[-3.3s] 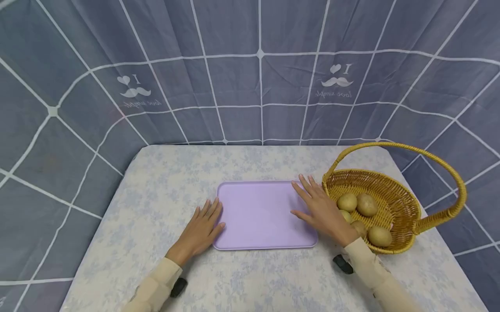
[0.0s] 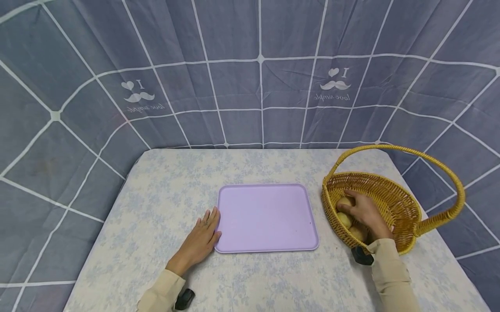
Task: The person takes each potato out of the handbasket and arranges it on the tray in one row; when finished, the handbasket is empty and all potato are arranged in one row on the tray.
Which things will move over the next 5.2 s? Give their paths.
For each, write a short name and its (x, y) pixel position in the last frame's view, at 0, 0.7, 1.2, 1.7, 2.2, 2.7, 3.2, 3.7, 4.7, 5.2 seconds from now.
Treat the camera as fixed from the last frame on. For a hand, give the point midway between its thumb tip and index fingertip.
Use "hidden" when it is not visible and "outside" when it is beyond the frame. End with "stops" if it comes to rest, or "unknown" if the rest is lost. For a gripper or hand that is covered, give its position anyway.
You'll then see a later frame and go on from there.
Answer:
round pale yellow potato: (344, 205) (344, 203) (345, 202) (351, 190) (339, 177) (295, 176) (275, 180) (254, 191) (233, 218) (229, 222)
right hand: (339, 198) (340, 201) (340, 199) (348, 187) (338, 175) (293, 175) (271, 179) (250, 190) (226, 217) (222, 221)

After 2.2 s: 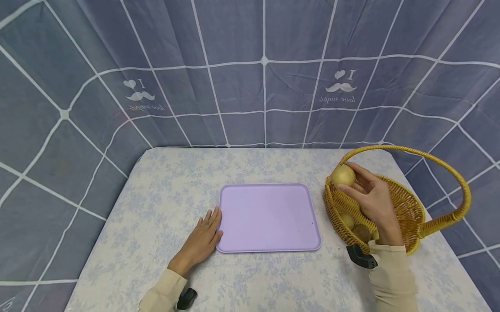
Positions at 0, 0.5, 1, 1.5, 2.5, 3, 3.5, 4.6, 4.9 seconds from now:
round pale yellow potato: (343, 177) (299, 176) (277, 180) (257, 191) (235, 218) (231, 222) stops
right hand: (342, 175) (296, 175) (273, 179) (252, 190) (228, 217) (224, 221) (221, 221) (334, 187) (360, 188)

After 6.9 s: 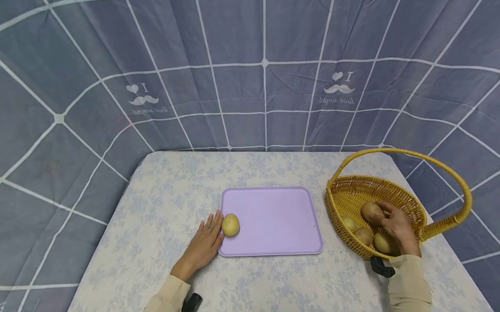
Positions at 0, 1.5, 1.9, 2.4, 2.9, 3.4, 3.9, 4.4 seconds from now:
large oval tan potato: (373, 213) (366, 189) (321, 186) (275, 196) (255, 216) (251, 223) stops
right hand: (372, 208) (368, 187) (321, 183) (273, 194) (251, 212) (246, 220) stops

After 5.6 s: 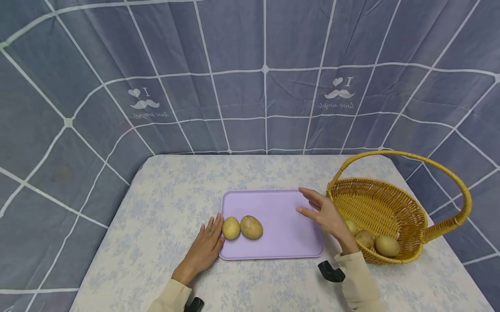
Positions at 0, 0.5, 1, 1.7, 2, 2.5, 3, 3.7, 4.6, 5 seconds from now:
small yellow potato: (351, 227) (351, 227) (351, 227) (351, 227) (351, 227) (351, 227) (350, 225) (349, 224) (353, 207) (335, 194)
right hand: (295, 199) (328, 195) (353, 198) (352, 205) (347, 208) (342, 214) (341, 221) (342, 221) (349, 202) (332, 190)

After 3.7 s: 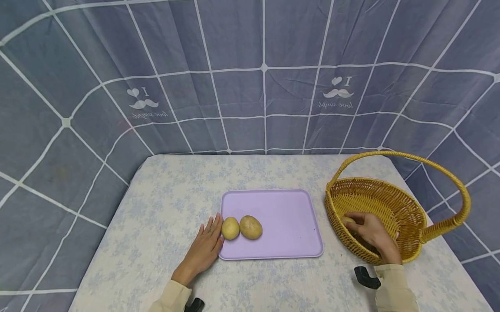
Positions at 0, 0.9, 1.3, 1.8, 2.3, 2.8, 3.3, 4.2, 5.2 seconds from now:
small yellow potato: (348, 224) (352, 207) (334, 194) (294, 199) (277, 208) (271, 219) (269, 224) stops
right hand: (342, 221) (348, 201) (331, 190) (291, 195) (272, 204) (265, 216) (263, 220) (261, 221) (301, 202)

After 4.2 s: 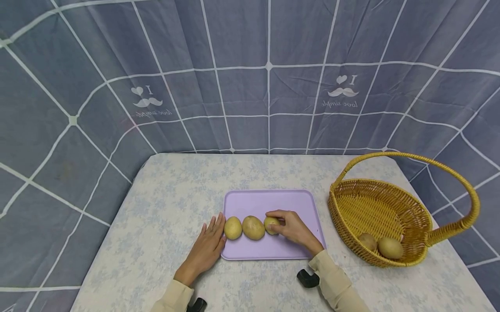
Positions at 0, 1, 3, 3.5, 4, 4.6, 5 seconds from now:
small brown potato: (368, 242) (368, 242) (367, 240) (366, 240) (365, 234) (366, 227) (358, 213)
right hand: (264, 221) (305, 203) (354, 233) (354, 235) (355, 229) (361, 219) (353, 209)

